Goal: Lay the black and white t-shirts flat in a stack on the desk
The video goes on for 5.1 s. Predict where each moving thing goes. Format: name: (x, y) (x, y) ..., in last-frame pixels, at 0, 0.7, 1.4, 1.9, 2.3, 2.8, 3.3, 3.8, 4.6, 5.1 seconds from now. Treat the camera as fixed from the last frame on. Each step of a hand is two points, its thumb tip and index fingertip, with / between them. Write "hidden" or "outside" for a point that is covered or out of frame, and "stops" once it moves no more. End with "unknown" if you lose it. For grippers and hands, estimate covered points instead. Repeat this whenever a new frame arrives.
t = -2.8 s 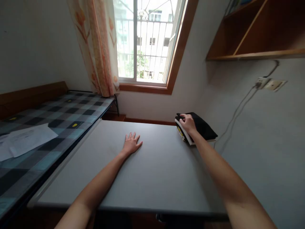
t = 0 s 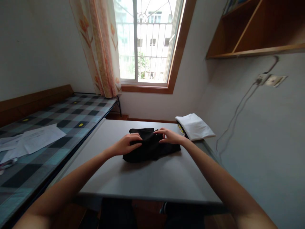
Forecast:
black t-shirt with pink lettering: (150, 146) (147, 145) (154, 138) (152, 139) (158, 132) (146, 140) (119, 118) (115, 132) (106, 135) (106, 135)
white t-shirt: (195, 127) (195, 127) (195, 127) (195, 127) (195, 127) (195, 127) (195, 127) (195, 127) (194, 127) (189, 119)
left hand: (142, 144)/(143, 144) (136, 145)/(132, 147) (135, 141)/(133, 145) (134, 138)/(131, 142) (134, 135)/(132, 135) (154, 120)/(150, 112) (120, 112)/(113, 103) (117, 133)/(116, 127) (118, 135)/(112, 133) (117, 136)/(113, 131)
right hand: (160, 142)/(155, 135) (159, 143)/(160, 143) (158, 152)/(160, 150) (167, 136)/(165, 137) (176, 114)/(176, 113) (150, 123)/(151, 118) (159, 131)/(158, 130) (187, 125)/(189, 121) (191, 127)/(191, 128) (203, 104)/(202, 106)

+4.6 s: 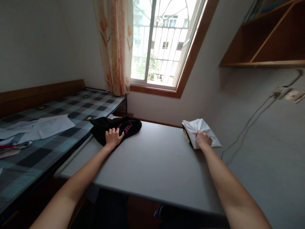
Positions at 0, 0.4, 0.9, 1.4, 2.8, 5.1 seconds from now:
white t-shirt: (201, 133) (198, 125) (170, 135) (155, 149) (151, 141) (119, 129)
black t-shirt with gray-white graphic: hidden (211, 139) (211, 139) (211, 139) (211, 139) (199, 132)
left hand: (124, 132)/(118, 129) (123, 133)/(119, 128) (152, 143)/(153, 139) (149, 122)/(154, 129) (119, 122)/(117, 117) (132, 136)/(132, 123)
right hand: (197, 133)/(197, 134) (213, 112)/(212, 113) unknown

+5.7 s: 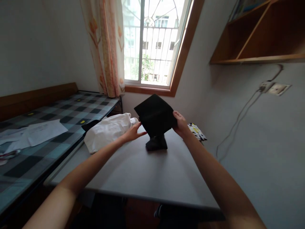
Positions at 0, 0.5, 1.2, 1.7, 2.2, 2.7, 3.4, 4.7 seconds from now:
black t-shirt with gray-white graphic: (155, 118) (144, 145) (155, 159) (154, 159) (146, 145) (129, 134) (116, 132) (113, 128)
left hand: (145, 131)/(146, 123) (151, 136)/(154, 133) (129, 144)/(133, 147) (123, 134)/(125, 135) (136, 129)/(141, 126) (123, 102)/(125, 101) (122, 130)/(122, 120) unknown
right hand: (172, 112)/(171, 114) (151, 133)/(150, 126) (166, 135)/(166, 133) (162, 132)/(158, 132) (167, 123)/(167, 126) (170, 119)/(168, 119) (185, 137)/(190, 132) (158, 129)/(157, 128)

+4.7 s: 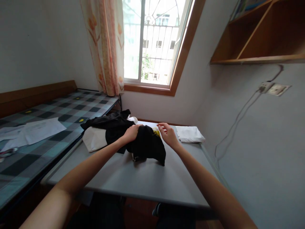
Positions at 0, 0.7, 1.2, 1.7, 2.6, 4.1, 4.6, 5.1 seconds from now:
black t-shirt with yellow and white print: hidden (150, 146) (150, 145) (160, 139) (159, 141) (119, 130) (115, 128) (112, 125)
white t-shirt: (190, 134) (190, 134) (190, 134) (190, 134) (190, 134) (188, 134) (190, 133) (167, 132)
right hand: (157, 128)/(156, 127) (160, 129)/(160, 131) (156, 134)/(157, 130) (174, 115)/(169, 116) (170, 121)/(170, 126) (187, 131)/(186, 130) (183, 136)/(183, 138) (178, 120)/(177, 123)

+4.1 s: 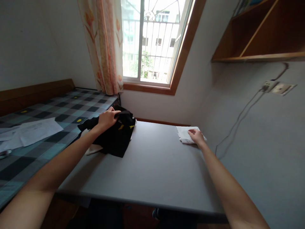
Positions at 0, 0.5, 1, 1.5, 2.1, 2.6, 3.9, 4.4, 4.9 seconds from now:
black t-shirt with yellow and white print: (117, 132) (113, 129) (122, 136) stops
white t-shirt: (190, 135) (192, 134) (169, 134) (152, 145) (156, 150) (158, 149) (162, 151) (131, 127) (117, 120)
left hand: (119, 117)/(120, 112) (110, 123)/(106, 115) (137, 128)/(138, 123) (153, 135)/(152, 134) (143, 134)/(142, 130) unknown
right hand: (188, 132)/(187, 131) (184, 137)/(184, 139) (180, 121)/(178, 124) (163, 130)/(162, 132) (167, 140)/(165, 139) (164, 139)/(165, 141) (169, 144)/(171, 147) (170, 128)/(167, 128) (169, 139)/(168, 137)

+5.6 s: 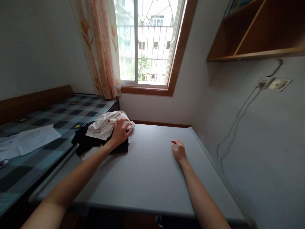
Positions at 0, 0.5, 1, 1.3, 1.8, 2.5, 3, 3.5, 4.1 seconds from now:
white t-shirt: (109, 125) (110, 124) (110, 124) (110, 124) (110, 124) (110, 124) (110, 124) (113, 123) (153, 138)
left hand: (132, 129)/(132, 126) (148, 150)/(147, 142) unknown
right hand: (173, 143)/(171, 142) (175, 145)/(179, 141) (171, 146)/(177, 141) unknown

